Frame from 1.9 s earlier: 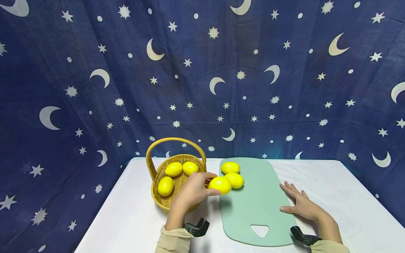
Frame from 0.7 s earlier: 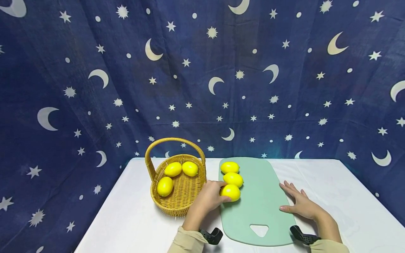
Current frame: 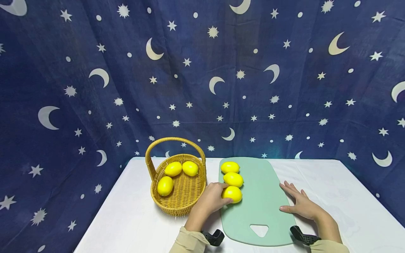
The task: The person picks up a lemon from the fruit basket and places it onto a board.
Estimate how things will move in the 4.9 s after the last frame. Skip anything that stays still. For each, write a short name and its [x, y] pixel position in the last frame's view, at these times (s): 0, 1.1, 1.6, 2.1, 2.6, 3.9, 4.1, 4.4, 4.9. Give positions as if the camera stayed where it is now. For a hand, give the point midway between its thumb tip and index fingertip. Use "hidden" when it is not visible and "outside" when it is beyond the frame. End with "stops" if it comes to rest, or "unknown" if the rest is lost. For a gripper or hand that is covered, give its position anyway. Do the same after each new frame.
yellow lemon: [165, 186] [165, 186] [165, 186] [165, 186] [165, 186] [167, 185] [169, 186] [173, 187] [177, 191]
left hand: [233, 194] [232, 195] [232, 194] [232, 194] [232, 191] [173, 181] [171, 183] [177, 183] [179, 186]

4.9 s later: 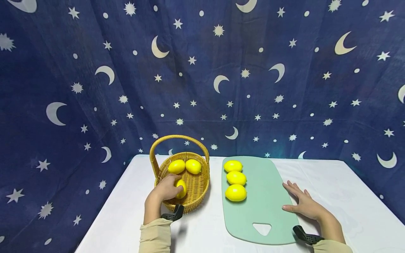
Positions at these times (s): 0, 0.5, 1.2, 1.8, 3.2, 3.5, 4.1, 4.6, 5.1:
yellow lemon: [180, 188] [184, 190] [185, 187] [190, 185] [194, 181] [195, 180] [206, 184] [241, 196] [261, 191]
left hand: [183, 184] [189, 186] [188, 184] [191, 185] [195, 182] [195, 181] [207, 186] [241, 197] [262, 192]

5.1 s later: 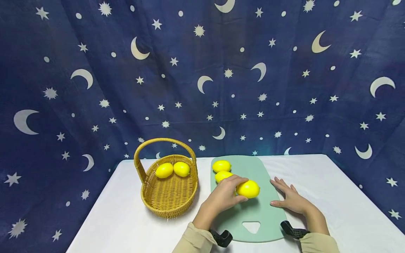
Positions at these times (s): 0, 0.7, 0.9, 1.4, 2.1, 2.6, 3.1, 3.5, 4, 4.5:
left hand: [250, 191] [250, 191] [250, 192] [248, 193] [248, 192] [247, 193] [247, 193] [247, 192] [241, 184] [204, 179]

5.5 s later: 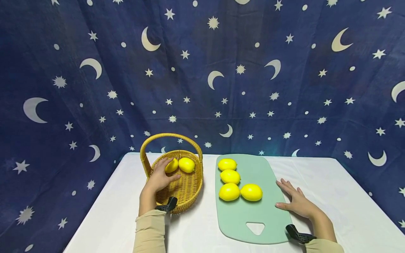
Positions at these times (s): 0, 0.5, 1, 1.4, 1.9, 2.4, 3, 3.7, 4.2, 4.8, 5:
yellow lemon: [171, 165] [172, 168] [176, 174] [176, 176] [180, 180] [183, 181] [188, 179] [216, 182] [234, 177] [250, 172] [253, 171]
left hand: [177, 167] [174, 168] [177, 171] [179, 174] [182, 180] [186, 183] [191, 180] [221, 183] [239, 177] [254, 171] [256, 169]

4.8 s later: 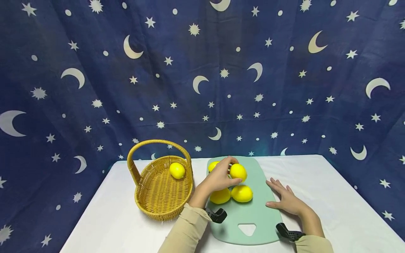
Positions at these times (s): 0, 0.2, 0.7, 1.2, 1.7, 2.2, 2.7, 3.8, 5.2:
yellow lemon: [238, 173] [241, 172] [239, 175] [240, 179] stops
left hand: [242, 172] [245, 170] [242, 176] [243, 178] [242, 179] [242, 180] [241, 180] [234, 178] [176, 172]

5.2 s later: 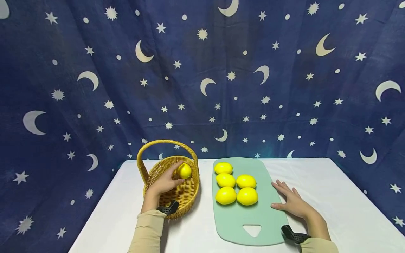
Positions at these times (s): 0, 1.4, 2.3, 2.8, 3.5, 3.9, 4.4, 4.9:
yellow lemon: [184, 171] [185, 181] [185, 183] [185, 183] [181, 184] [185, 188] [217, 181] [235, 166]
left hand: [183, 171] [187, 181] [188, 184] [188, 185] [184, 186] [187, 189] [219, 181] [238, 166]

